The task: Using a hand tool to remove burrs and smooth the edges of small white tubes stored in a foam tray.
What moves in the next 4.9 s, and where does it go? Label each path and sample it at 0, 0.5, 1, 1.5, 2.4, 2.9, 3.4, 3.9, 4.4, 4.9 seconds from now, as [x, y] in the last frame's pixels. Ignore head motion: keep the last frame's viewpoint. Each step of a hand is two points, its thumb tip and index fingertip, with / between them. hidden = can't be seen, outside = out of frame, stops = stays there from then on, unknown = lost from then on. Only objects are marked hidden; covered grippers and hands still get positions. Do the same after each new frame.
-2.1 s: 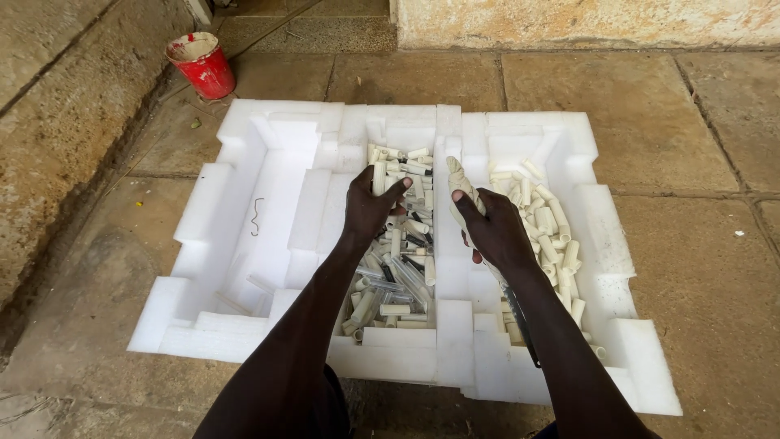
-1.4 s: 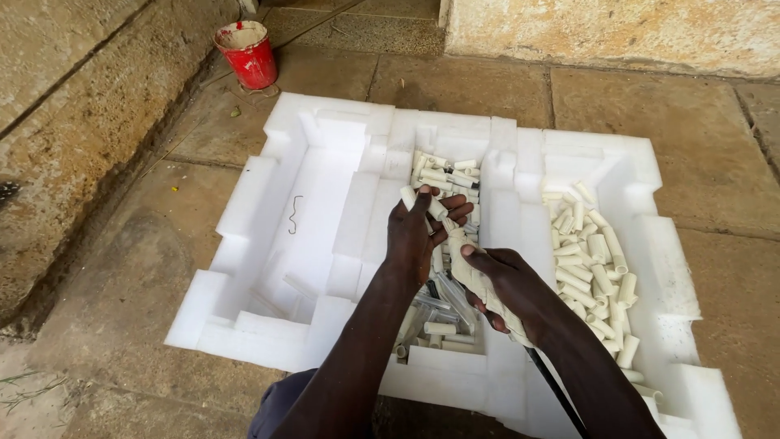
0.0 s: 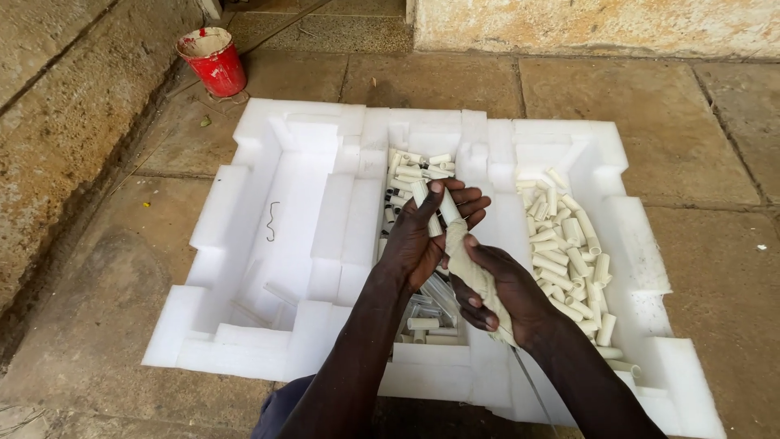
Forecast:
cloth-wrapped hacksaw blade: [478, 278] [480, 269] [475, 247] [490, 233] [491, 242] [476, 283] [470, 240] [462, 268] [489, 255] [489, 287]
small white tube: [447, 206] [460, 217] [450, 214] [454, 206] [446, 204] [440, 224] [453, 215] [489, 232] [517, 246] hidden
small white tube: [424, 205] [438, 208] [426, 205] [425, 205] [413, 200] [423, 209] [427, 202] [393, 206] [416, 204] [440, 202]
left hand: [443, 187]/[462, 186] [463, 198]/[473, 210] [446, 191]/[456, 198] [449, 194]/[461, 187] [439, 200]/[450, 186] [438, 222]/[460, 197] [448, 193]/[452, 211] [422, 196]/[425, 205] [489, 246]/[499, 255] [432, 193]/[442, 181]
right hand: [461, 242]/[461, 274] [467, 244]/[469, 261] [473, 215]/[473, 258] [491, 196]/[484, 235] [487, 213]/[480, 246] [465, 242]/[452, 275] [459, 246]/[477, 241] [460, 267]/[479, 274] [485, 253]/[475, 257] [479, 253]/[466, 280]

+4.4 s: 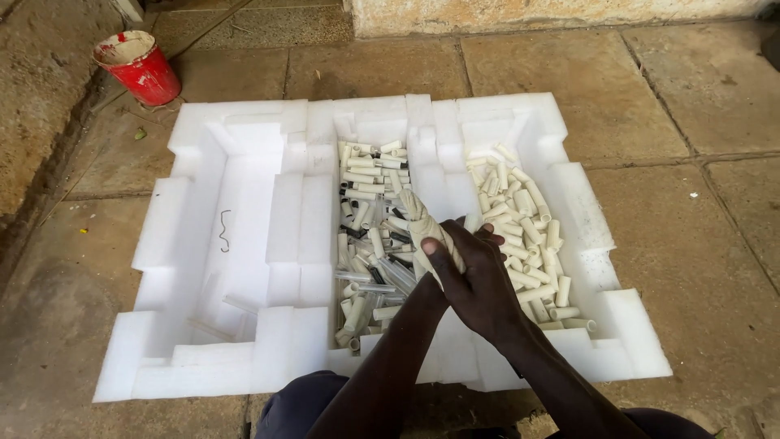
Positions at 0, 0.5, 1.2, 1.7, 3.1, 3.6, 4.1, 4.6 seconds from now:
cloth-wrapped hacksaw blade: [433, 238] [442, 269] [377, 228] [339, 258] [405, 272] [404, 230] [496, 276] outside
small white tube: [364, 196] [388, 191] [348, 185] [327, 239] [363, 202] [374, 198] [350, 235] [344, 358]
left hand: [445, 228]/[456, 235] [379, 183]/[387, 170] [351, 174]/[359, 179] [292, 186]/[308, 190] [351, 162]/[366, 175] [378, 180]/[387, 191] [330, 236]/[366, 238] [328, 310]/[346, 344]
right hand: [428, 236]/[421, 241] [428, 237]/[420, 266] [367, 226]/[383, 234] [334, 265]/[346, 277] [388, 236]/[369, 267] [395, 233]/[410, 233] [478, 253]/[472, 284] [456, 411]/[443, 430]

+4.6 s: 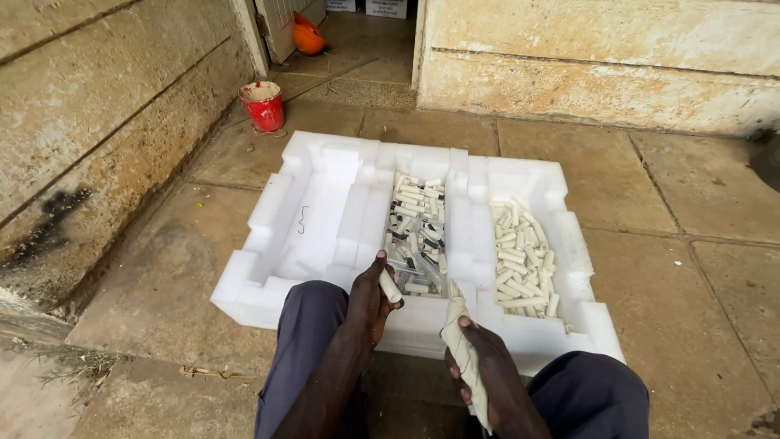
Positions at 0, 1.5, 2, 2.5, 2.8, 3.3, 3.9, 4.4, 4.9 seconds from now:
cloth-wrapped hacksaw blade: [464, 354] [426, 306] [406, 351] [402, 359] [412, 339] [438, 310] [424, 234] [455, 198] [461, 209]
small white tube: [389, 285] [418, 269] [404, 281] [396, 299] [405, 291] [423, 275] [410, 208] [439, 206] [438, 216]
left hand: [385, 252]/[392, 277] [420, 251]/[417, 264] [398, 249]/[408, 267] [393, 242]/[399, 250] [406, 259]/[415, 270] [429, 258]/[423, 266] [415, 188]/[407, 196] [430, 191]/[445, 198] [439, 203]/[448, 203]
right hand: [459, 317]/[448, 338] [418, 306]/[425, 313] [406, 314]/[394, 339] [406, 329]/[378, 340] [405, 334]/[417, 333] [428, 316]/[441, 325] [422, 237]/[435, 233] [440, 200]/[449, 207] [461, 207]/[463, 217]

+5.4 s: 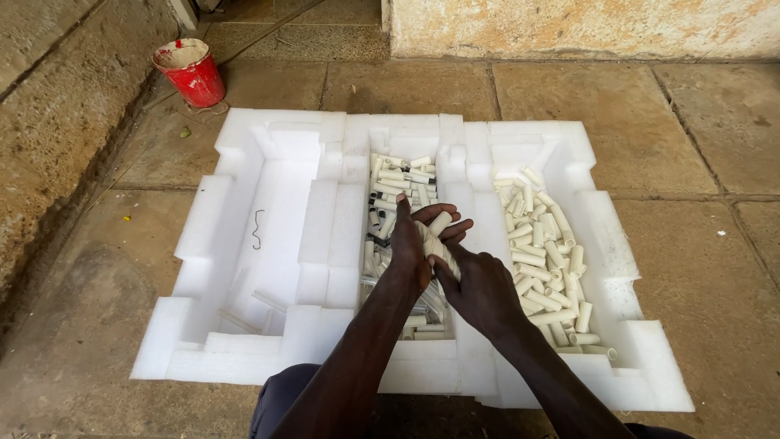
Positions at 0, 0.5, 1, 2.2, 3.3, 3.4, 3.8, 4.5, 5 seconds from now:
cloth-wrapped hacksaw blade: [440, 254] [464, 234] [486, 244] [504, 229] [413, 266] [407, 265] [407, 252] [447, 267] [454, 261]
small white tube: [439, 224] [440, 240] [458, 248] hidden hidden hidden hidden hidden hidden
small white tube: hidden hidden hidden hidden [376, 208] [372, 209] [389, 208] [419, 205] [430, 197]
left hand: [405, 200]/[454, 209] [424, 207]/[457, 215] [452, 221]/[465, 225] [419, 248]/[428, 234] [364, 176]/[383, 197] [365, 178]/[378, 201] [399, 203]/[402, 225] [410, 183]/[440, 179] [419, 183]/[441, 173]
right hand: [434, 256]/[447, 243] [454, 245]/[467, 238] [482, 250]/[498, 250] [499, 213]/[501, 246] [402, 227]/[399, 272] [396, 230]/[395, 275] [402, 258]/[415, 261] [434, 234]/[428, 265] [441, 225]/[424, 251]

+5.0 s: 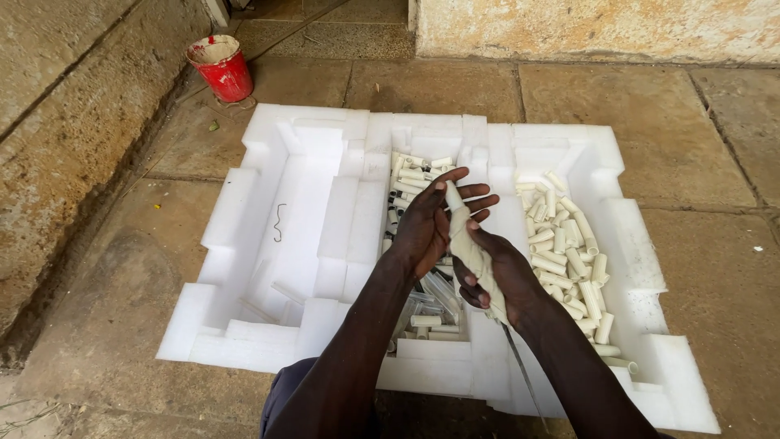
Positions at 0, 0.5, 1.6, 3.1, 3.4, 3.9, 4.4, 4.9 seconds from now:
cloth-wrapped hacksaw blade: [474, 261] [473, 258] [456, 232] [456, 228] [483, 232] [453, 226] [477, 254] [500, 242]
small white tube: [453, 196] [450, 193] [440, 208] [440, 201] [444, 219] [435, 201] [441, 223] [481, 199]
left hand: [443, 183]/[465, 173] [445, 182]/[463, 170] [425, 182]/[462, 208] [431, 180]/[454, 216] [425, 183]/[456, 210] [414, 173]/[436, 204] [414, 180]/[455, 215] [475, 196]/[499, 203]
right hand: [463, 224]/[445, 250] [460, 221]/[449, 251] [450, 232]/[463, 235] [456, 224]/[470, 226] [477, 213]/[477, 247] [454, 226]/[460, 254] [463, 216]/[463, 245] [493, 200]/[479, 210]

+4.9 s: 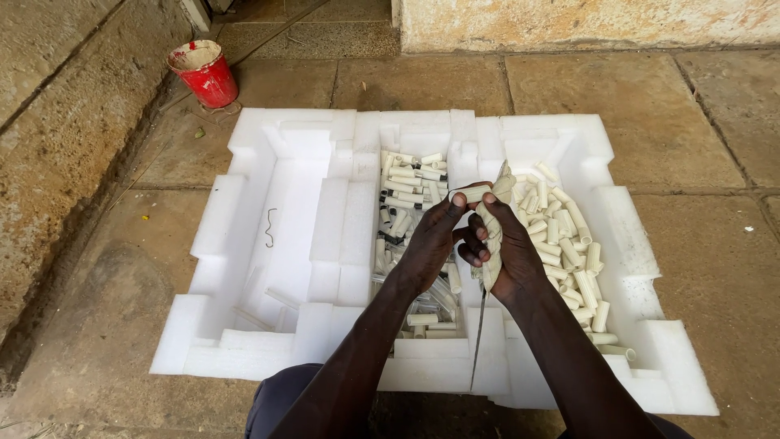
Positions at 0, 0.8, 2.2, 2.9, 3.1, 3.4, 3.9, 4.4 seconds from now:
cloth-wrapped hacksaw blade: [491, 238] [466, 220] [541, 232] [514, 226] [506, 222] [495, 216] [465, 215] [463, 218]
small white tube: [470, 195] [450, 187] hidden hidden hidden hidden hidden hidden
left hand: [464, 193]/[488, 199] [443, 188]/[466, 172] [533, 245]/[528, 245] [420, 213]/[406, 190] [408, 226]/[397, 193] [407, 232]/[404, 218] [414, 284]/[423, 240] [409, 290]/[438, 250]
right hand: [482, 196]/[469, 206] [460, 211]/[462, 241] [547, 202]/[536, 241] [519, 196]/[510, 237] [510, 198]/[503, 240] [501, 201]/[499, 242] [472, 203]/[475, 244] [467, 206]/[473, 246]

